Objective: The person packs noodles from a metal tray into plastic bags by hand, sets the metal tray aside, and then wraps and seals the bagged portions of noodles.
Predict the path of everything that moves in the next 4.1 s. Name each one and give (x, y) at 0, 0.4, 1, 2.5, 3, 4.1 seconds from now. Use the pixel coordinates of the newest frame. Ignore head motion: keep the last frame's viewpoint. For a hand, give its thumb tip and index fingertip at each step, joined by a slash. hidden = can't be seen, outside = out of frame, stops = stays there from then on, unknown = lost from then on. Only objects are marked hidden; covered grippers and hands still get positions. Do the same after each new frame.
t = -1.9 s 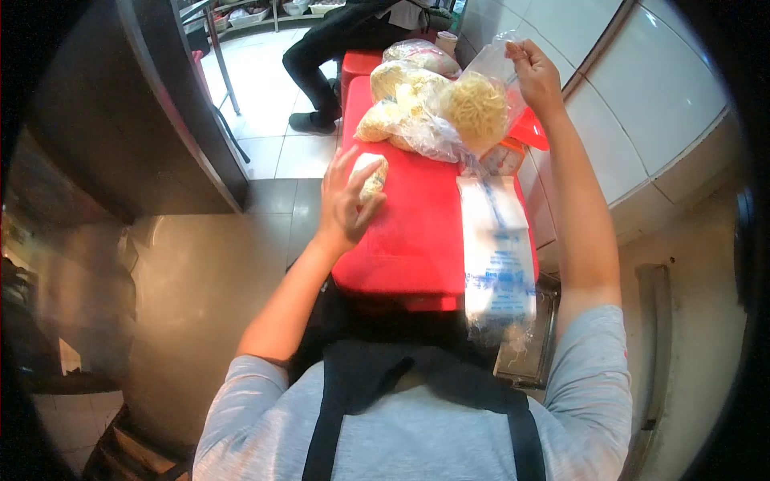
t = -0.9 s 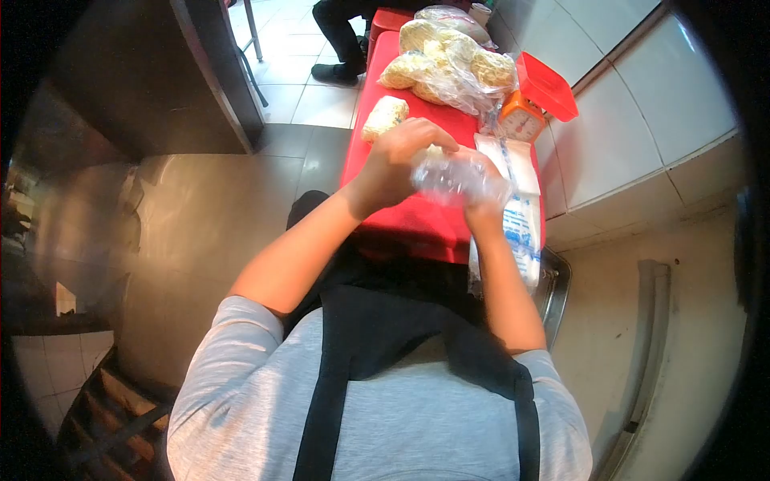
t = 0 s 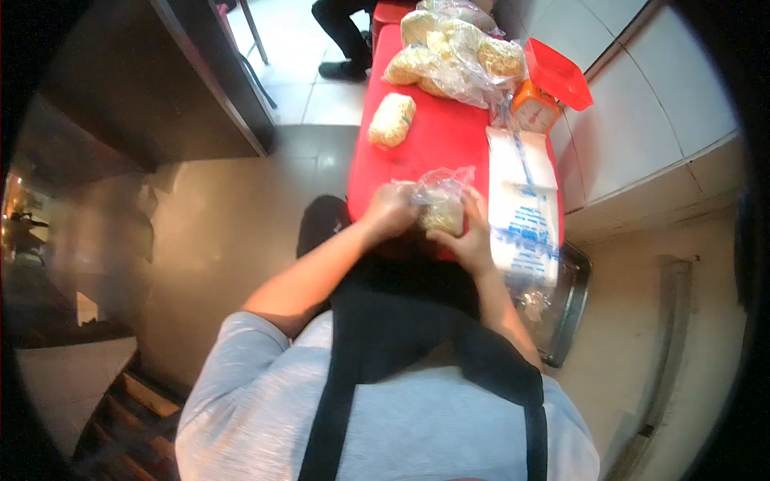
clear plastic bag of noodles: (442, 213) (430, 203) (442, 209) (440, 252) (424, 254) (425, 238)
left hand: (424, 204)/(424, 195) (425, 192)/(422, 196) (423, 222)/(417, 160) (431, 262)/(420, 253) (420, 234)/(398, 226) (408, 253)/(402, 243)
right hand: (430, 228)/(457, 192) (419, 216)/(434, 192) (442, 219)/(450, 203) (452, 258)/(441, 218) (436, 275)/(438, 270) (446, 240)/(451, 246)

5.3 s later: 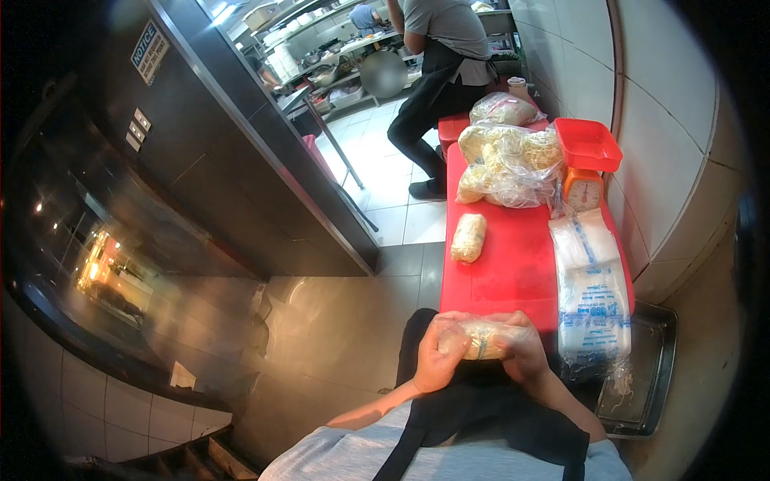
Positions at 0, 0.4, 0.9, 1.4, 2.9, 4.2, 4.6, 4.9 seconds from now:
clear plastic bag of noodles: (481, 339) (481, 339) (480, 339) (479, 329) (501, 235) stops
left hand: (468, 337)/(460, 325) (462, 332)/(457, 323) (456, 327)/(451, 327) (454, 308)/(444, 304) (483, 244)/(465, 218) (493, 262)/(495, 254) (492, 291)/(502, 274) (480, 286)/(502, 289)
right hand: (503, 338)/(501, 328) (504, 329)/(498, 322) (503, 330)/(500, 324) (502, 332)/(489, 307) (504, 202)/(507, 185) (527, 273)/(521, 253) (534, 282)/(538, 274) (547, 284)/(546, 279)

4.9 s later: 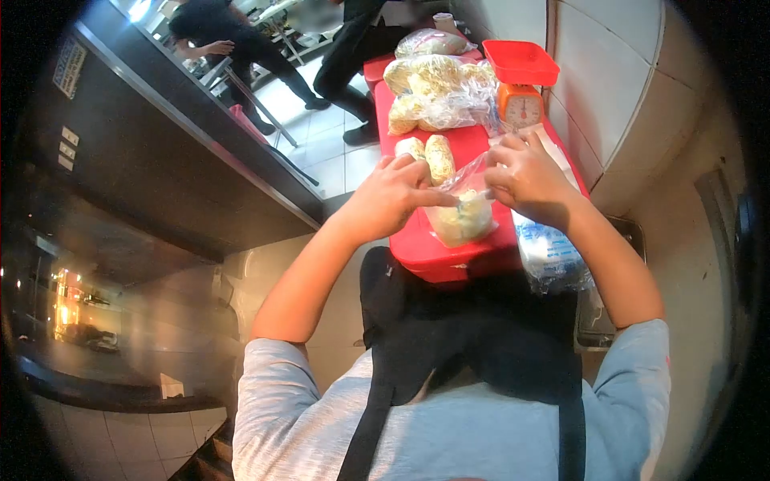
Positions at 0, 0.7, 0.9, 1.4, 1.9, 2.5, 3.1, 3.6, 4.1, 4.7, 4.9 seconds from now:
clear plastic bag of noodles: (461, 214) (458, 211) (462, 214) (454, 201) (449, 206) (452, 198) (448, 235) (445, 229) (443, 221) (453, 245) (454, 262)
left hand: (420, 202)/(446, 201) (409, 196)/(420, 181) (433, 217)/(440, 202) (398, 173)/(391, 163) (413, 180)/(406, 176) (435, 193)/(437, 190) (437, 231)/(438, 231) (430, 220)/(434, 230) (447, 231)/(433, 205) (435, 258)/(422, 251) (428, 269)/(416, 266)
right hand: (495, 191)/(492, 185) (496, 201)/(499, 190) (496, 209)/(498, 196) (511, 165)/(515, 155) (473, 229)/(490, 155) (460, 193)/(455, 182) (459, 216)/(458, 219) (442, 245)/(442, 218) (448, 223)/(454, 210) (449, 250)/(454, 227) (446, 258)/(429, 248)

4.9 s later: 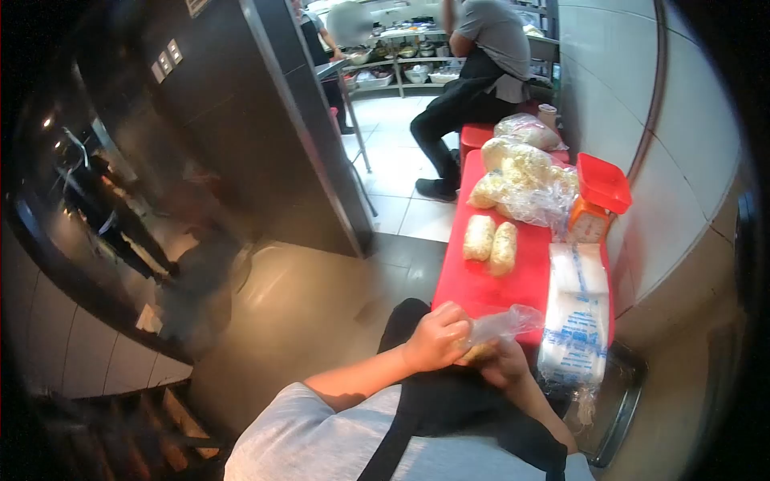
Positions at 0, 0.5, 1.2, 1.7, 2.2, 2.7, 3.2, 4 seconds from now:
clear plastic bag of noodles: (487, 340) (507, 339) (473, 353) (517, 312) (524, 248) stops
clear plastic bag of noodles: hidden hidden hidden hidden hidden hidden (536, 145) (513, 310)
left hand: (470, 339)/(462, 333) (493, 340)/(499, 314) (459, 333)/(460, 334) (462, 291)/(461, 280) (492, 249)/(486, 221) (484, 238)/(470, 216) (484, 241)/(470, 216) (510, 297)/(520, 290)
right hand: (488, 336)/(474, 322) (502, 351)/(514, 336) (483, 361)/(492, 349) (524, 318)/(531, 298) (493, 270)/(517, 243) (541, 203)/(537, 174) (571, 102)/(564, 98) (522, 310)/(535, 298)

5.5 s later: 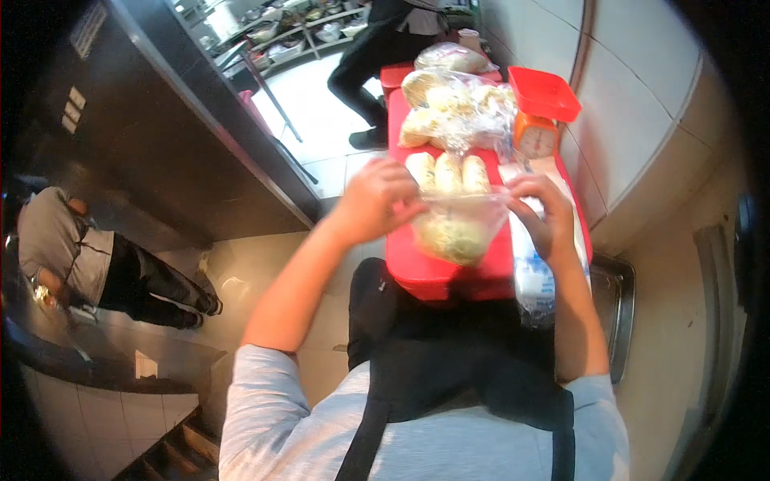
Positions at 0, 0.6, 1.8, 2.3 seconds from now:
clear plastic bag of noodles: (457, 231) (415, 289) (451, 224) (435, 260)
left hand: (421, 208)/(409, 200) (420, 239)/(404, 242) (443, 226)/(441, 217) (431, 258)/(433, 254)
right hand: (506, 207)/(515, 195) (435, 256)/(442, 227) (459, 220)/(455, 210) (444, 259)/(446, 251)

